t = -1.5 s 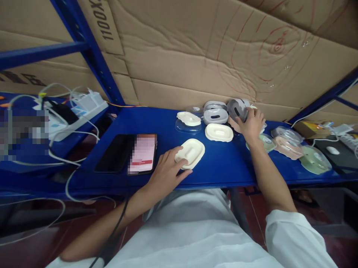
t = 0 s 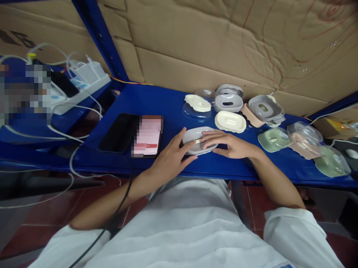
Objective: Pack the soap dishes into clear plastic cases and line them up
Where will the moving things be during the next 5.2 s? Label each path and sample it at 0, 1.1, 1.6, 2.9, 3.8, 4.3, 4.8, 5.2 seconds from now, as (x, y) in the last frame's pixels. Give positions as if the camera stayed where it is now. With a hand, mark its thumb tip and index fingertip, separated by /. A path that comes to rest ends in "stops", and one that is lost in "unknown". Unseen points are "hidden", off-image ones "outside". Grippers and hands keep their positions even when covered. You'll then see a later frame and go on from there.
gray soap dish: (199, 140) (203, 144) (201, 146) (151, 98) (154, 97) stops
clear plastic cover: (205, 95) (204, 141) (201, 142) (151, 94) (154, 93) stops
cream oval drain tray: (230, 121) (230, 121) (230, 121) (230, 121) (221, 121) (196, 141) hidden hidden
gray soap dish: (228, 103) (228, 103) (228, 103) (228, 103) (228, 103) (226, 104) (198, 140) (197, 141)
left hand: (195, 156)/(197, 142) (194, 156)/(191, 128) (192, 158)/(196, 135) (191, 156)/(196, 140) (197, 160)/(205, 150) (191, 153)/(196, 151) (191, 153)/(197, 136) (195, 155)/(194, 141)
right hand: (211, 153)/(202, 153) (220, 156)/(215, 143) (213, 158)/(204, 142) (155, 107)/(149, 88) (218, 132)/(215, 127) (231, 108)/(230, 101) (209, 152)/(202, 148) (206, 155)/(198, 149)

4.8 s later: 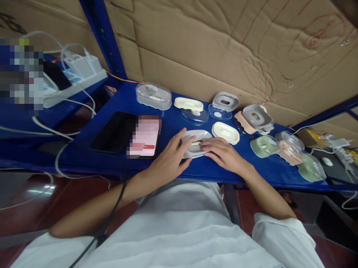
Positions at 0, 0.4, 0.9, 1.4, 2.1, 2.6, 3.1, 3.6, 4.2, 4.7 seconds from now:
gray soap dish: (196, 143) (195, 144) (196, 146) (197, 146) (195, 146) (193, 146) (192, 146) (194, 144) (185, 111) (185, 104)
clear plastic cover: (195, 115) (195, 115) (199, 122) (196, 138) (195, 143) (193, 142) (191, 143) (194, 140) (185, 107) (186, 100)
cream oval drain tray: (189, 103) (189, 103) (189, 103) (189, 103) (189, 103) (189, 103) (189, 103) (186, 106) (220, 134) (196, 143)
left hand: (189, 156)/(196, 139) (192, 158)/(191, 144) (188, 158)/(189, 148) (190, 158)/(189, 130) (191, 157)/(193, 135) (189, 157)/(194, 136) (189, 158)/(193, 136) (188, 156)/(194, 142) (187, 131)/(190, 112) (190, 157)/(195, 153)
right hand: (206, 156)/(199, 151) (204, 158)/(196, 152) (201, 131)/(200, 116) (207, 146)/(202, 138) (207, 156)/(196, 143) (205, 158)/(192, 145) (205, 157)/(192, 146) (189, 118)/(187, 104) (224, 148)/(220, 143) (219, 118)/(216, 112)

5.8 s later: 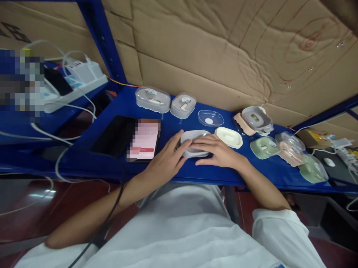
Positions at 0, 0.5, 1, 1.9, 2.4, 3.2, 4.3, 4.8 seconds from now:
gray soap dish: (195, 143) (192, 140) (192, 140) (197, 146) (196, 146) (196, 143) (198, 127) (201, 116)
clear plastic cover: (211, 118) (211, 118) (211, 118) (203, 130) (198, 140) (197, 139) (199, 123) (202, 112)
right hand: (195, 164)/(187, 148) (194, 153)/(184, 146) (197, 151)/(187, 145) (219, 136)/(218, 119) (208, 145)/(211, 143) (196, 155)/(192, 135) (197, 144)/(196, 133) (197, 145)/(193, 130)

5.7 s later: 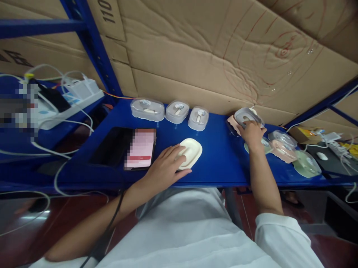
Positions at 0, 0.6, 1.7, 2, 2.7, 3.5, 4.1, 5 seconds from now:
gray soap dish: (247, 118) (214, 133) (193, 153) (194, 153) (195, 154) (193, 152) (192, 151) (197, 150)
clear plastic cover: hidden (258, 122) (258, 122) (258, 122) (254, 119) (196, 145) (193, 147) (197, 147)
left hand: (190, 170)/(187, 164) (184, 163)/(185, 162) (189, 168)/(190, 153) (189, 167)/(191, 154) (188, 166)/(191, 154) (186, 162)/(180, 135) (186, 162)/(186, 140) (186, 163)/(186, 141)
right hand: (239, 125)/(243, 124) (229, 118)/(225, 122) (195, 149)/(187, 142) (231, 120)/(232, 115) (253, 125)/(259, 118) (212, 154)/(205, 140) (207, 162)/(199, 147) (208, 164)/(199, 142)

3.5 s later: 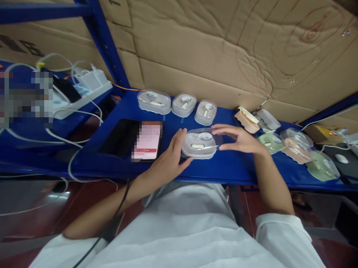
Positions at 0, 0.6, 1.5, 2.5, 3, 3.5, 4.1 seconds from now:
gray soap dish: (199, 147) (198, 146) (203, 145) (222, 114) stops
clear plastic cover: (202, 140) (199, 142) (203, 142) (223, 111) stops
pink soap dish: (246, 122) (246, 122) (246, 122) (242, 118) (245, 119) (239, 122) (239, 126)
clear plastic cover: (241, 125) (241, 125) (241, 125) (244, 128) (245, 130) (230, 145) (230, 145)
left hand: (191, 157)/(186, 129) (191, 157)/(192, 134) (191, 158)/(192, 135) (192, 160)/(193, 148) (192, 161)/(193, 150) (193, 161)/(194, 151) (197, 169)/(204, 157)
right hand: (219, 150)/(212, 135) (213, 158)/(205, 142) (214, 160)/(205, 137) (237, 120)/(237, 117) (238, 126)/(241, 130) (238, 119)/(237, 117) (245, 120)/(249, 119)

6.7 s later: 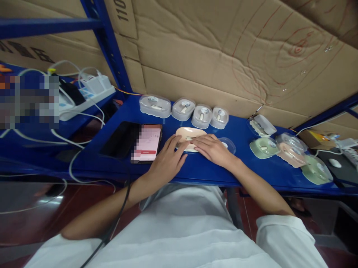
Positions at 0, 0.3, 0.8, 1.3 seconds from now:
pink soap dish: (191, 137) (191, 137) (192, 137) (195, 144)
clear plastic cover: (227, 145) (227, 145) (225, 141) (195, 141)
right hand: (196, 150)/(189, 143) (196, 151)/(187, 145) (224, 152)/(220, 131) (198, 157)/(192, 137)

